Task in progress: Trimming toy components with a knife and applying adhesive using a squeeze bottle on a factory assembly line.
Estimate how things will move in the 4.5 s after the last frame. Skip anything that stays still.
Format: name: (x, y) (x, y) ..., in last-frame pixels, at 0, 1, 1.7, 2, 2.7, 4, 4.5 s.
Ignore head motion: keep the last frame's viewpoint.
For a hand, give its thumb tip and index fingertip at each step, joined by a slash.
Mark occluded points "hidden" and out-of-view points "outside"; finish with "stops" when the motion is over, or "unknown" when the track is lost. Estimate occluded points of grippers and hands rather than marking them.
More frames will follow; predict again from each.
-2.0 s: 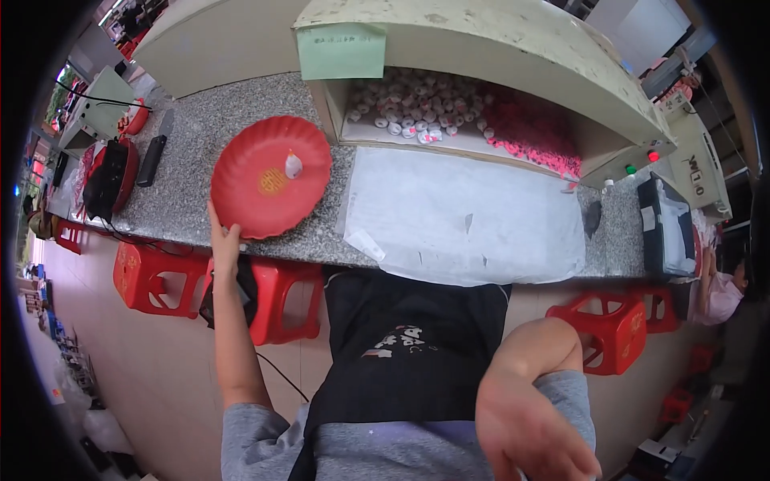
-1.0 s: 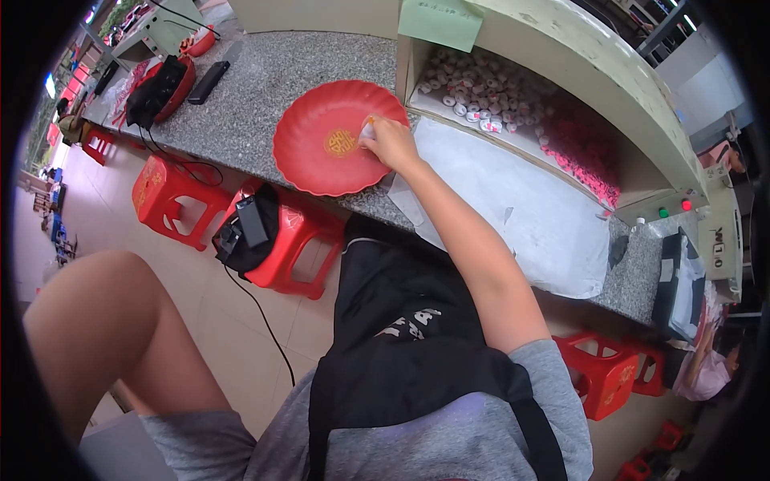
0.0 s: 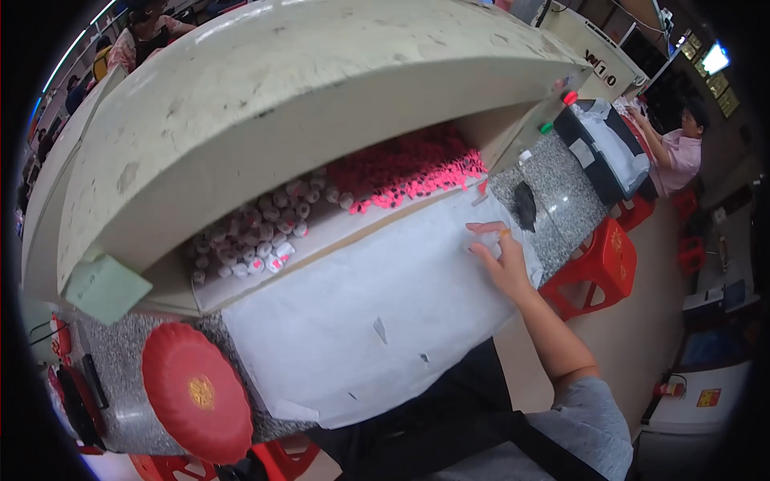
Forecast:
small glue squeeze bottle with orange tip: (486, 239) (479, 222) (477, 231) (484, 227) (460, 273) (453, 283) (409, 323)
left hand: (285, 393)/(288, 388) (191, 434)/(160, 408) (147, 300)/(117, 290) (299, 270)/(286, 235) (353, 225)/(348, 180) (452, 288)/(453, 263) (394, 311)/(392, 290)
right hand: (471, 247)/(478, 236) (461, 216)/(484, 189) (463, 232)/(473, 210) (472, 227)/(473, 213) (450, 282)/(448, 263) (434, 303)/(438, 273) (529, 208)/(534, 190)

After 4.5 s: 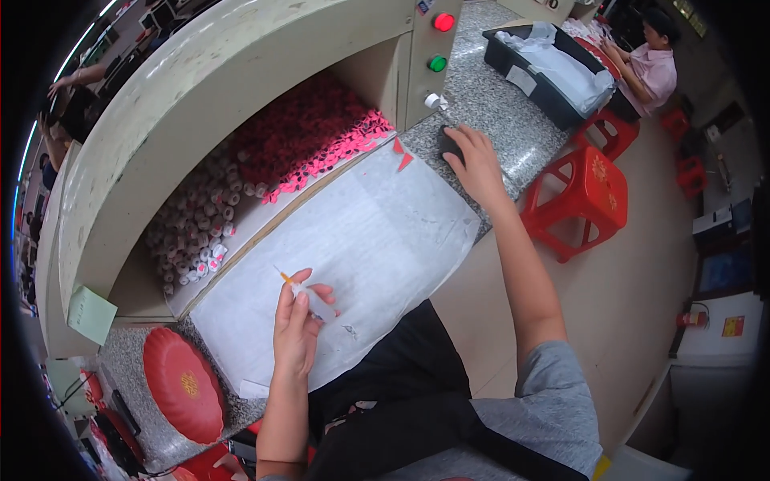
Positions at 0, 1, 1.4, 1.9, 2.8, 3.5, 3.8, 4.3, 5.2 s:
small glue squeeze bottle with orange tip: (312, 301) (276, 300) stops
left hand: (304, 291)/(308, 271) (342, 397)/(341, 389) (362, 388)/(357, 387) (333, 386)/(327, 377) (335, 385)/(332, 379) (348, 390)/(345, 385) (341, 387)/(338, 382) (338, 387)/(336, 382) (338, 392)/(336, 388)
right hand: (451, 155)/(451, 135) (387, 414)/(371, 407) (352, 398)/(350, 391) (394, 402)/(386, 397) (369, 368)/(363, 359) (385, 383)/(379, 376) (377, 386)/(373, 379) (350, 389)/(343, 385) (362, 428)/(345, 416)

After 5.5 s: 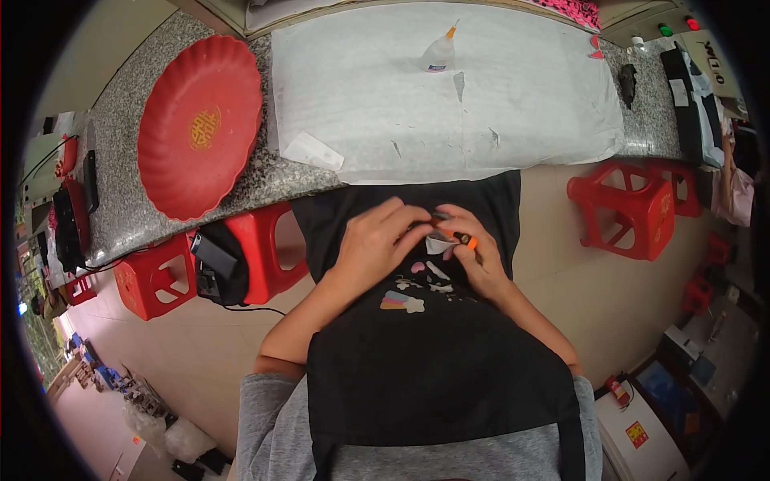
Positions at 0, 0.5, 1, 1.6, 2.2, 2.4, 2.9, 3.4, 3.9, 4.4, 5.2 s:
black utility knife: (443, 222) (513, 233) (603, 218) (655, 135) (673, 92) (680, 103) (659, 90) (528, 143) (535, 182) (487, 240) (403, 158)
orange rectangular blade case: (462, 239) (488, 218) (600, 212) (637, 77) (643, 85) stops
white folded tissue: (437, 244) (380, 216) (390, 199) (398, 231) (413, 217) (423, 206) (441, 199) (477, 199) (425, 132) (413, 135) (429, 131)
crumpled white tissue: hidden hidden hidden (621, 37) (661, 54) (671, 80) (619, 54) (613, 60) stops
left hand: (430, 233)/(427, 218) (373, 204)/(385, 198) (393, 189)/(407, 191) (399, 230)/(396, 225) (417, 206)/(414, 204) (428, 190)/(425, 186) (441, 183)/(441, 161) (471, 169)/(479, 132) (375, 124)/(371, 93) (360, 132)/(356, 110) (385, 106)/(373, 105)
right hand: (449, 252)/(437, 230) (523, 211)/(498, 198) (612, 191)/(590, 176) (621, 66)/(628, 69) (670, 65)/(669, 62) (680, 83)/(679, 84) (649, 70)/(647, 63) (501, 148)/(492, 127) (530, 195)/(517, 170) (494, 264)/(475, 240) (432, 202)/(416, 153)

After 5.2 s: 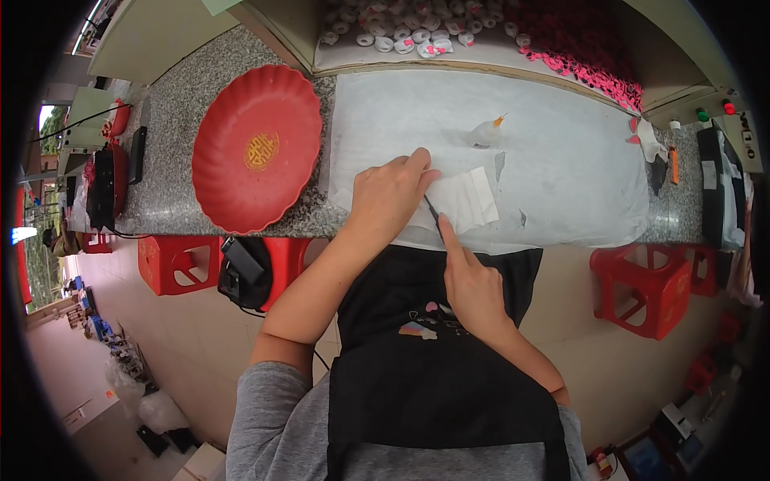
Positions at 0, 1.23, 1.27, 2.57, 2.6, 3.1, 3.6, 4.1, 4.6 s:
black utility knife: (438, 221) (588, 345) (591, 341) (567, 272) (569, 268) (580, 249) (547, 232) (542, 228) (540, 233)
white folded tissue: (466, 200) (625, 213) (610, 194) (531, 171) stops
left hand: (431, 172)/(420, 169) (633, 197)/(626, 185) (618, 188)/(610, 177) (439, 297)/(435, 274) (430, 297)/(426, 276) (455, 296)/(451, 291) (555, 207)/(560, 214) (544, 171)/(540, 185) (542, 185)/(529, 199)
right hand: (455, 265)/(449, 220) (583, 350)/(592, 336) (588, 346)/(592, 332) (558, 288)/(558, 254) (561, 287)/(561, 250) (574, 278)/(572, 227) (544, 272)/(538, 237) (540, 268)/(530, 255) (538, 266)/(531, 274)

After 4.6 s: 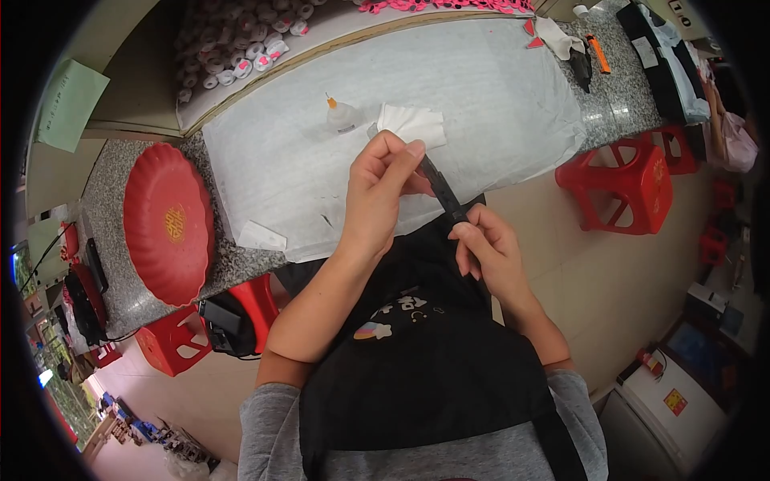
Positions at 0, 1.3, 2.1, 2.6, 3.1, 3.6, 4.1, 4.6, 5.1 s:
black utility knife: (443, 192) (457, 208) (468, 223) stops
left hand: (416, 142)/(409, 164) (434, 161)/(424, 182) (455, 183)/(444, 196) (456, 185)/(442, 199) (444, 174)/(433, 190) (442, 173)/(434, 191) (449, 176)/(440, 189) (438, 167)/(429, 187) (440, 165)/(430, 183)
right hand: (460, 226)/(457, 237) (471, 237)/(466, 254) (480, 236)/(472, 267) (476, 242)/(465, 267) (478, 243)/(460, 257) (480, 240)/(475, 268) (482, 237)/(476, 266) (480, 237)/(464, 258) (480, 237)/(462, 252)

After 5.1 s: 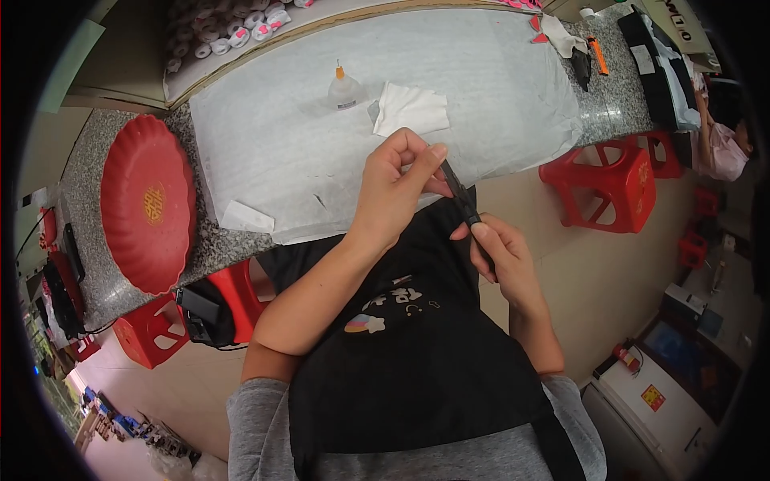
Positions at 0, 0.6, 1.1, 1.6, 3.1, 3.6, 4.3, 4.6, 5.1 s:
black utility knife: (464, 206) (463, 207) (469, 210) (465, 209) (476, 50) (486, 46) (476, 42) (486, 25) (457, 25)
left hand: (444, 147)/(432, 166) (440, 148)/(428, 168) (449, 149)/(437, 165) (443, 147)/(431, 166) (462, 32)/(477, 34) (471, 13)/(485, 13) (454, 7)/(467, 6) (495, 47)/(514, 62) (468, 47)/(491, 64)
right hand: (479, 224)/(459, 239) (477, 219)/(468, 239) (476, 218)/(475, 241) (478, 222)/(463, 235) (488, 68)/(468, 84) (498, 68)/(486, 94) (504, 82)/(476, 95) (502, 84)/(485, 85) (480, 92)/(471, 72)

